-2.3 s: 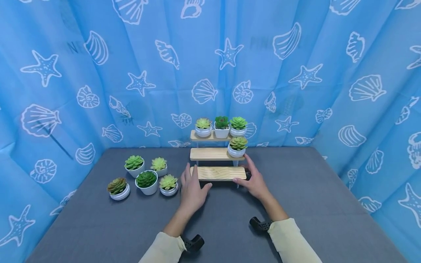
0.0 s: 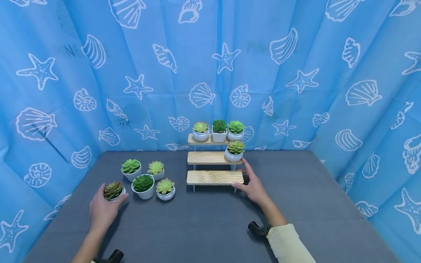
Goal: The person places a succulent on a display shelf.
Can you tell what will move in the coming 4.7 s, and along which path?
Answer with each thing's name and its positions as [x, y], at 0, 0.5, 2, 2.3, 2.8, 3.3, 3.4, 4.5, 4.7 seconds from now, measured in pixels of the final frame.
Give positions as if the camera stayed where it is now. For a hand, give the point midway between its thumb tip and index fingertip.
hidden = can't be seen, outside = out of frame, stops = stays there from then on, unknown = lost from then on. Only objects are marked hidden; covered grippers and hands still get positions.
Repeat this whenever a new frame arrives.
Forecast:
reddish-green succulent in round white pot: [114, 193] [114, 193] [170, 175] [189, 176] [202, 170] [208, 155] [207, 155] [214, 151] [215, 151]
left hand: [118, 190] [116, 193] [174, 175] [193, 176] [207, 169] [212, 155] stops

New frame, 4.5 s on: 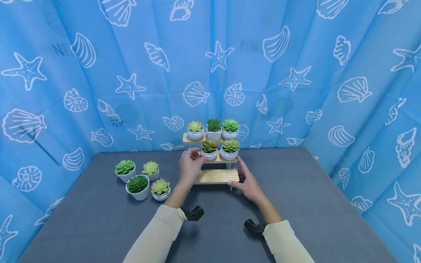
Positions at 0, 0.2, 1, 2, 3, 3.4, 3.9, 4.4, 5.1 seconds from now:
pale green succulent in round white pot: [160, 190] [160, 190] [160, 190] [160, 190] [160, 190] [160, 190] [160, 189] [166, 184] [176, 166]
left hand: [208, 153] [208, 153] [194, 161] [162, 178] [151, 199] [158, 196] [165, 189] [170, 184] [180, 165]

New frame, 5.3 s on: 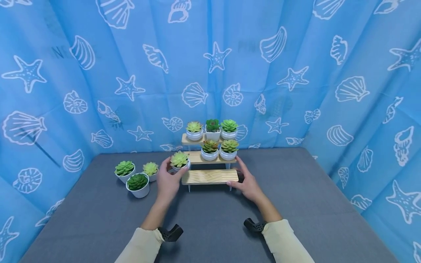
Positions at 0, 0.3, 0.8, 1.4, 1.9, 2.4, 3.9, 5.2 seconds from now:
pale green succulent in round white pot: [180, 161] [186, 157] [187, 153] [190, 151] stops
dark green succulent in wide white pot: [138, 185] [138, 185] [138, 185] [138, 185] [138, 185] [138, 185] [137, 185] [154, 181]
left hand: [184, 161] [188, 157] [190, 153] [193, 150] [189, 152] [176, 159] [138, 185] [157, 180]

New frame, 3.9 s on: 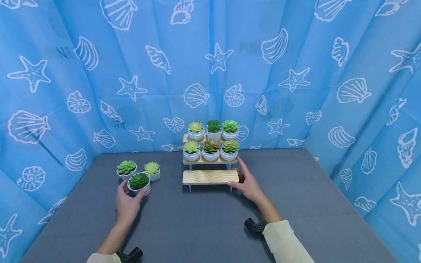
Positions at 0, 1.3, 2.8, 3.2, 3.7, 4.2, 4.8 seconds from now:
dark green succulent in wide white pot: [139, 184] [156, 180] [190, 172] [192, 171] [198, 171] [209, 171] [218, 171]
left hand: [139, 185] [158, 180] [192, 170] [194, 170] [199, 171] [210, 171] [219, 172]

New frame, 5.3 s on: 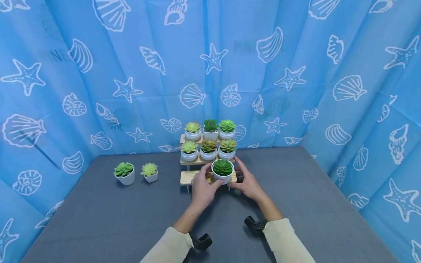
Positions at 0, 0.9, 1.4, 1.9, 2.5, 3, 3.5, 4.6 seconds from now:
left hand: [222, 171] [226, 172] [226, 172] [225, 173] [196, 175] [166, 179] [152, 179] [151, 174]

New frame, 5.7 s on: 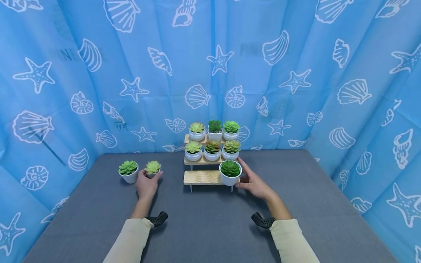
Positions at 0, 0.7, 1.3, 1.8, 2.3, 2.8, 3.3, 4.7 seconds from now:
pale green succulent in square white pot: [153, 169] [153, 171] [162, 172] [171, 172] [189, 175] [201, 173] [205, 172] [209, 172]
left hand: [157, 171] [157, 173] [165, 174] [173, 174] [191, 175] [202, 173] stops

